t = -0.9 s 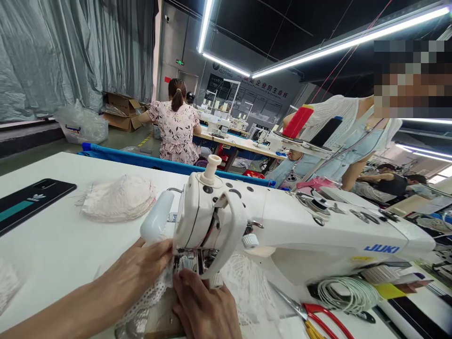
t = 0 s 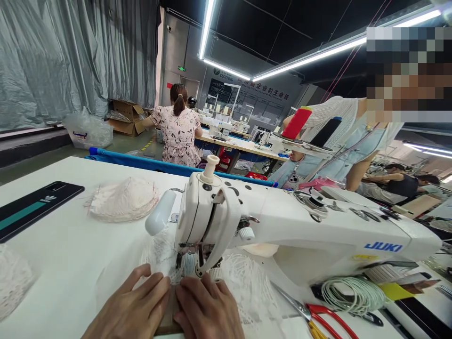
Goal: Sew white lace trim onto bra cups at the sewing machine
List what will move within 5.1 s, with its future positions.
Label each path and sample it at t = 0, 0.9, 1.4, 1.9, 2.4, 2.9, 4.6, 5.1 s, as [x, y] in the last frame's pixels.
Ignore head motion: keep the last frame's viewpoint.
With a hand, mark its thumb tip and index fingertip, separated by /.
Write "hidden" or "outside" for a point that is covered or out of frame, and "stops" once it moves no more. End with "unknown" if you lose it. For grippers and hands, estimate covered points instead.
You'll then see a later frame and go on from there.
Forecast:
white lace bra cup piece: [148, 264] outside outside hidden hidden hidden [153, 335] [157, 288]
left hand: [163, 295]/[169, 303] [141, 328]/[158, 306] outside unknown
right hand: [176, 311]/[178, 292] outside/[171, 314] outside unknown

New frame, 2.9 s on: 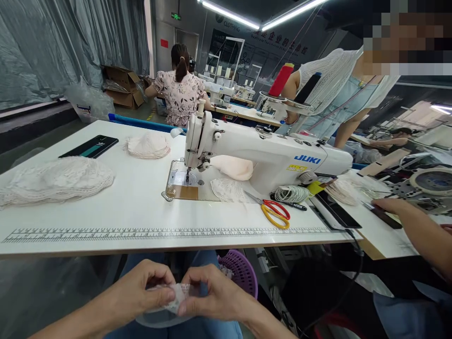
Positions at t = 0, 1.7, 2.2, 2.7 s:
white lace bra cup piece: [168, 304] [181, 194] [179, 184] [179, 179]
left hand: [182, 291]/[170, 300] [184, 181]/[185, 184] [184, 187]/[188, 183] [183, 185]/[187, 187]
right hand: [174, 310]/[182, 301] [194, 188]/[191, 192] [189, 187]/[190, 184] [190, 188]/[191, 186]

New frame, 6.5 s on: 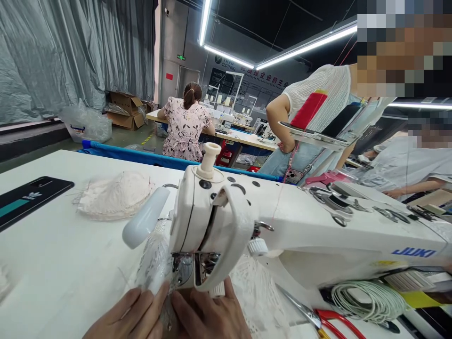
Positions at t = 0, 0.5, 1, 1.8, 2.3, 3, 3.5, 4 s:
white lace bra cup piece: [150, 268] [151, 256] [144, 278] hidden hidden outside outside outside
right hand: [173, 322]/[175, 294] outside/[179, 283] [181, 335]/[182, 297] unknown

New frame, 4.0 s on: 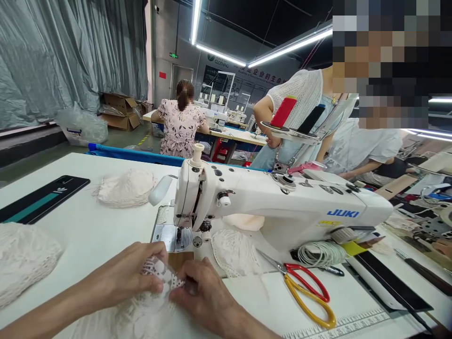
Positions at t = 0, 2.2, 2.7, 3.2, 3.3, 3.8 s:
white lace bra cup piece: [147, 306] [129, 258] [131, 259] [129, 261] [130, 258] [134, 251]
left hand: [161, 277]/[163, 270] [162, 254]/[171, 260] unknown
right hand: [173, 297]/[181, 290] [182, 262]/[176, 267] [182, 257]/[169, 236] [187, 252]/[173, 234] [189, 253]/[175, 242] [191, 261]/[184, 267]

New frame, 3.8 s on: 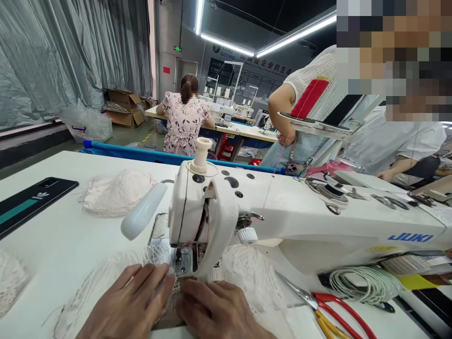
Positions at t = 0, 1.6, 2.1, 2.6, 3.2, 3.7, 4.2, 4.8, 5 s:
white lace bra cup piece: [117, 281] [136, 253] [137, 253] [136, 249] [141, 239] [176, 269] [227, 313] outside outside
white lace bra cup piece: [253, 281] [253, 281] [253, 281] [253, 281] [253, 281] [253, 281] outside hidden hidden
left hand: [152, 286]/[171, 281] [167, 277]/[180, 270] [165, 284]/[183, 279] [165, 283]/[182, 278] [165, 262]/[182, 262] unknown

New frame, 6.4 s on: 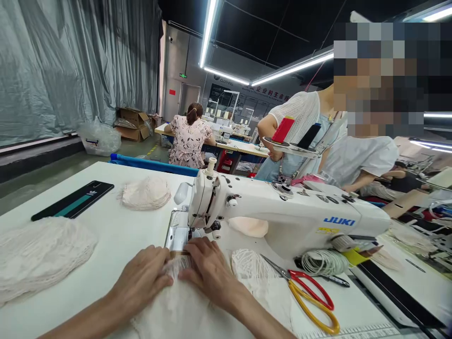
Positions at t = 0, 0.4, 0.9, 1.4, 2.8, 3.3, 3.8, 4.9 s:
white lace bra cup piece: [177, 303] [190, 287] [196, 279] [191, 262] [188, 246] [187, 245] [187, 233] [186, 233]
left hand: [167, 269]/[166, 270] [176, 260]/[189, 250] [192, 275]/[198, 271] [185, 243]/[189, 249] [190, 251]/[193, 260] [191, 261]/[194, 261] [191, 249]/[197, 248] [188, 254]/[193, 249]
right hand: [181, 270]/[184, 258] [196, 262]/[198, 263] [205, 258]/[197, 248] [193, 250]/[195, 241] [205, 255]/[197, 262] [202, 257]/[198, 266] [193, 272]/[197, 245] [194, 272]/[197, 254]

